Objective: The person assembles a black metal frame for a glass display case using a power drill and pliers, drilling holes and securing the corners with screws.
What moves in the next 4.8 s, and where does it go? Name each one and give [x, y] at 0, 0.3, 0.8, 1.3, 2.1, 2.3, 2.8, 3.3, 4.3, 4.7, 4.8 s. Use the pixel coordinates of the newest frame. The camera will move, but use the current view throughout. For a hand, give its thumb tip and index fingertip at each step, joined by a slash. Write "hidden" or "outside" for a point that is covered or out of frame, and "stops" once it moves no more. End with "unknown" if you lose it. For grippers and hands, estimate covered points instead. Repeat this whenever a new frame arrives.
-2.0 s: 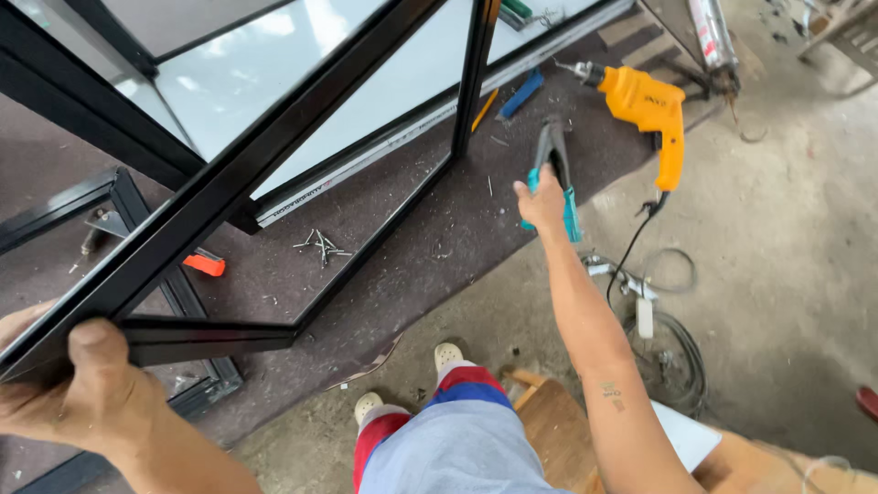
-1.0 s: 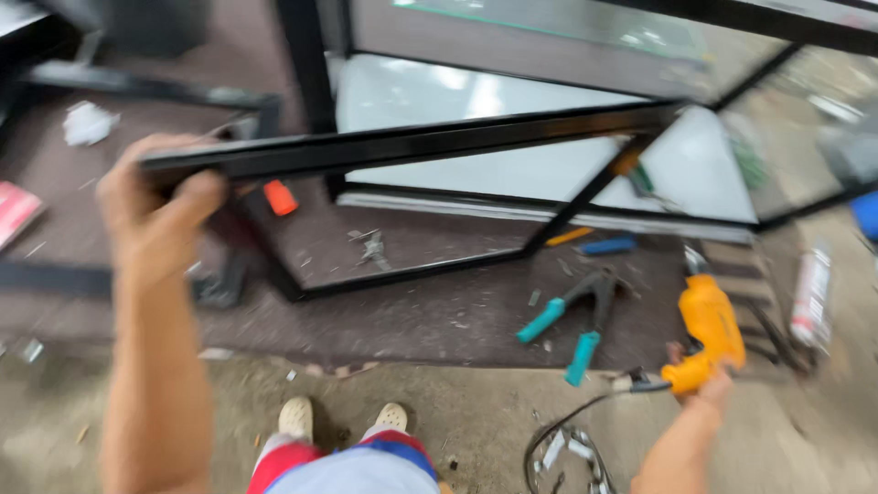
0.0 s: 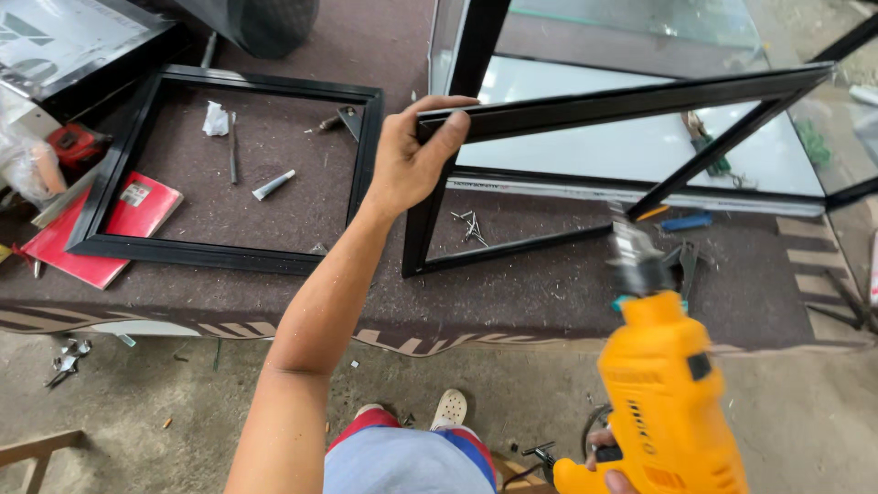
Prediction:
black rectangular metal frame: [624, 103] [625, 104] [626, 109] [624, 104] [622, 111] [624, 112] [624, 113] [620, 115] [611, 119] stops
yellow power drill: [665, 398] [591, 373] [574, 360] [573, 360] [552, 362] [551, 365] [550, 364] [549, 367] [534, 373] [544, 373] [526, 365]
left hand: [464, 121]/[474, 108] [456, 119]/[467, 112] [459, 123]/[471, 115] [457, 121]/[470, 114] [461, 130]/[473, 123] [465, 131]/[477, 123] [467, 133]/[476, 126] [468, 134]/[478, 126] [466, 138]/[476, 128] [465, 129]/[475, 121] [463, 127]/[474, 119]
right hand: [630, 435]/[647, 392] [564, 457]/[590, 408] [555, 437]/[583, 394] [562, 437]/[577, 398] [541, 445]/[567, 408] [537, 438]/[560, 408] [537, 442]/[557, 410] [530, 445]/[545, 415] [559, 465]/[590, 418] [526, 442]/[552, 415] [515, 443]/[538, 419]

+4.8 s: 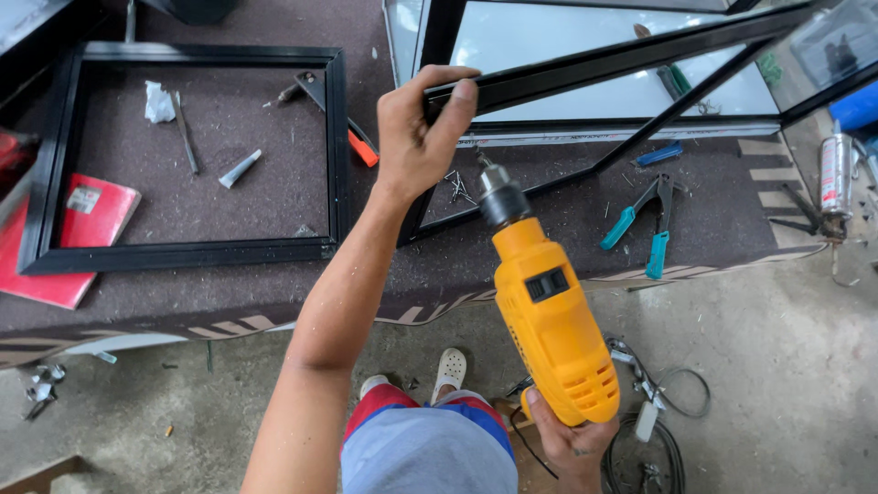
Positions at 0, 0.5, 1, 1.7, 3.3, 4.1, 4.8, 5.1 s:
black rectangular metal frame: [620, 60] [618, 58] [624, 58] [638, 58] hidden [596, 76] [664, 54] [647, 52]
yellow power drill: [553, 322] [575, 324] [584, 309] [546, 334] [765, 261] [786, 224] [764, 198] [764, 198]
small silver rivet: hidden hidden hidden hidden hidden hidden [458, 189] [497, 193]
left hand: [467, 84]/[474, 74] [467, 87]/[474, 76] [474, 89]/[478, 78] [484, 96]/[485, 83] unknown
right hand: [539, 395]/[559, 370] [545, 392]/[569, 365] [556, 374]/[581, 344] [522, 413]/[542, 386] [762, 286]/[743, 282] [763, 236]/[800, 243] [459, 197]/[460, 189] [512, 191]/[511, 181]

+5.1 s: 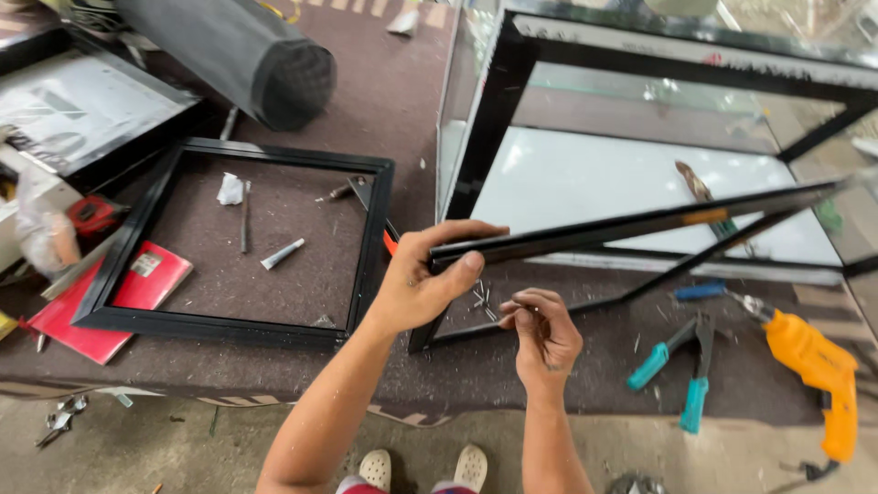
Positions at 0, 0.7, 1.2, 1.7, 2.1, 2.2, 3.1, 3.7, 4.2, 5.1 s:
black rectangular metal frame: [642, 224] [628, 221] [587, 213] [594, 221] [611, 211] [612, 211] [603, 220] [600, 235] [641, 219] [623, 227]
teal-handled rivet pliers: [689, 354] [689, 354] [689, 354] [684, 348] [674, 413] [625, 419] [476, 385] [487, 368] [454, 346] [460, 355]
small silver rivet: [505, 314] [471, 280] [479, 261] [459, 273] [466, 276] [468, 277] [486, 283] hidden hidden hidden
left hand: [480, 256]/[495, 232] [467, 247]/[475, 230] [466, 234]/[475, 219] [444, 247]/[438, 235] [451, 244]/[463, 225] [464, 247]/[474, 221] [483, 252]/[494, 229] [485, 252]/[494, 230] [487, 245]/[497, 226] [485, 245]/[498, 225]
right hand: [521, 314]/[520, 305] [481, 271]/[500, 269] [561, 328]/[606, 300] [655, 342]/[713, 354] [653, 440]/[665, 400] [606, 437]/[621, 397] [457, 390]/[490, 377] [474, 389]/[512, 373] [400, 396]/[409, 336] [379, 406]/[398, 355]

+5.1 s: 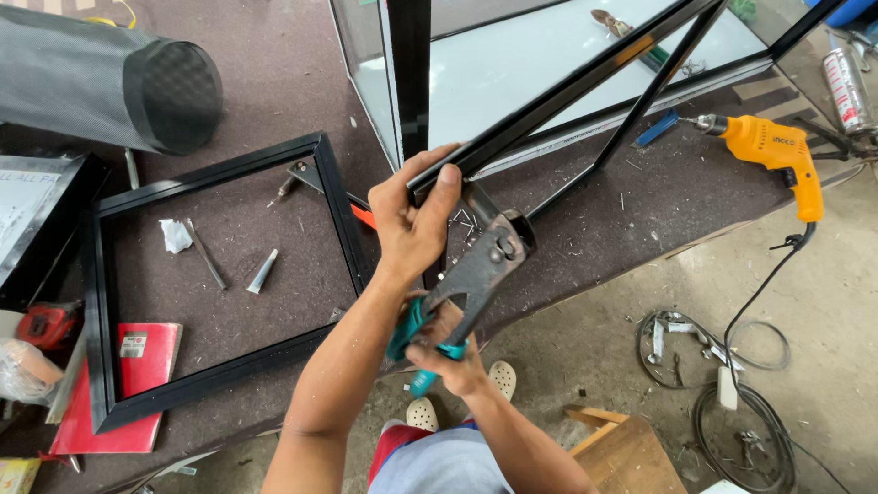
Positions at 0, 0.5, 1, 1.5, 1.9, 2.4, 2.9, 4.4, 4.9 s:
black rectangular metal frame: [569, 91] [553, 96] [562, 97] [541, 103] [527, 118] [543, 112] [585, 92] [604, 95] [586, 86]
teal-handled rivet pliers: [469, 281] [495, 267] [480, 275] [476, 269] [500, 264] [482, 271] [481, 285] [491, 298] [597, 353]
left hand: [449, 166]/[452, 143] [455, 161]/[455, 140] [462, 168]/[464, 144] [458, 160]/[457, 138] [470, 166]/[465, 141] [481, 170]/[476, 139] [488, 180]/[481, 147] [495, 189]/[494, 156] [486, 176]/[483, 142]
right hand: [417, 360]/[412, 310] [485, 359]/[464, 321] [448, 371]/[416, 304] [451, 365]/[446, 295] [497, 371]/[530, 306] [481, 367]/[420, 292] [415, 362]/[411, 320] [424, 371]/[422, 333] [560, 424]/[561, 378]

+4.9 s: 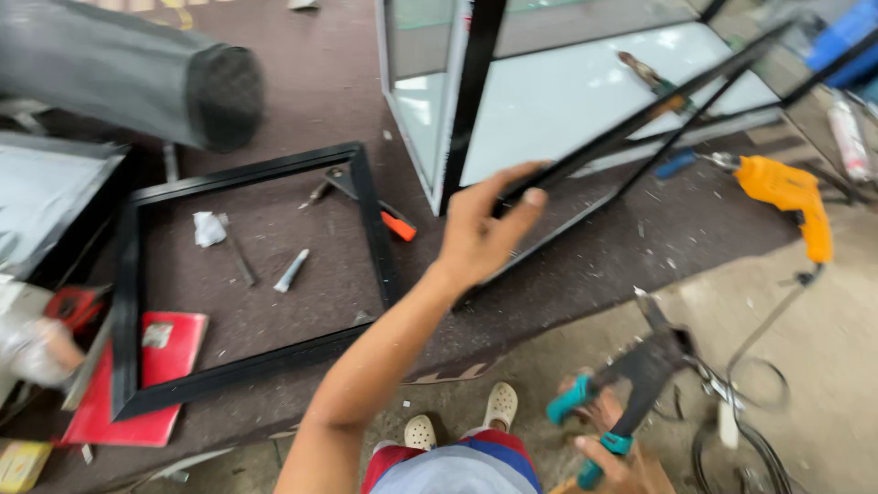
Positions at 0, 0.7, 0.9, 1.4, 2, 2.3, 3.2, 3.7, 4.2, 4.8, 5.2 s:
black rectangular metal frame: [645, 114] [549, 134] [532, 130] [568, 116] [624, 88] [631, 85] [671, 64] hidden hidden [722, 68] [716, 81]
yellow power drill: [783, 189] [783, 189] [783, 189] [783, 189] [783, 189] [783, 189] [783, 189] [783, 189] [766, 187] outside [864, 392]
teal-handled rivet pliers: [638, 373] [720, 320] [728, 241] [712, 232] stops
left hand: [541, 195]/[537, 163] [444, 214]/[438, 183] [448, 209]/[428, 186] [577, 167]/[546, 158] [492, 243]/[482, 225] [530, 184]/[506, 135] [551, 138]/[564, 118] unknown
right hand: [591, 446]/[592, 399] [677, 349]/[700, 345] [690, 283]/[710, 261] [594, 216]/[596, 203] [723, 104]/[767, 69] [717, 107]/[748, 77] [716, 103]/[755, 67] [769, 229]/[785, 221] [799, 215]/[772, 225] [801, 317]/[801, 287] [724, 440]/[735, 383]

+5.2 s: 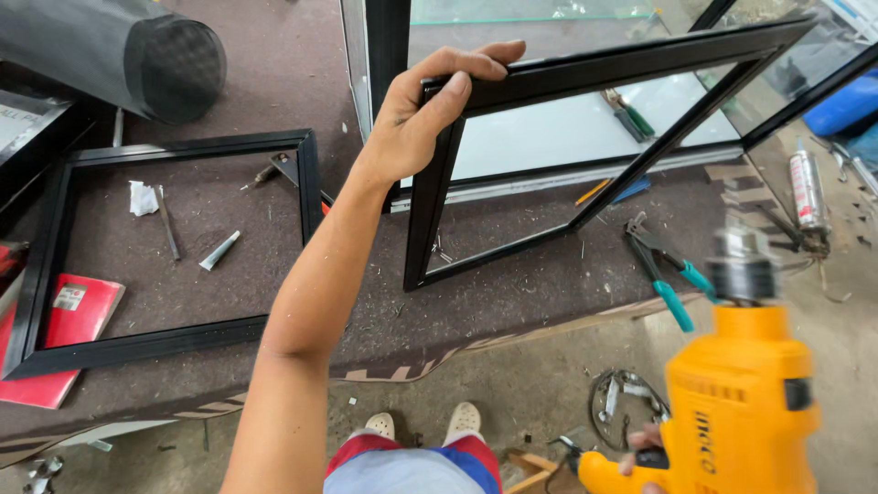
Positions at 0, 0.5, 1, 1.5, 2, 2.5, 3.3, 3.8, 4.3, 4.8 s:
black rectangular metal frame: [617, 66] [609, 56] [615, 69] [615, 64] [617, 70] [615, 69] [612, 65] [612, 57] [614, 53] [635, 53]
yellow power drill: [734, 412] [592, 370] [567, 363] [567, 365] [558, 369] [546, 362] [560, 363] [586, 375] [564, 355] [577, 354]
left hand: [463, 79]/[497, 74] [465, 73]/[495, 73] [469, 80]/[499, 78] [468, 80]/[500, 82] [470, 88]/[498, 88] [470, 89]/[498, 88] [477, 79]/[503, 80] [488, 91]/[499, 57] [476, 75]/[485, 53] [492, 77]/[508, 56]
right hand: [614, 452]/[635, 397] [556, 447]/[567, 397] [542, 446]/[579, 394] [548, 447]/[569, 407] [546, 452]/[579, 411] [536, 445]/[561, 407] [545, 455]/[564, 413] [555, 459]/[584, 407] [539, 441]/[559, 403] [539, 444]/[564, 400]

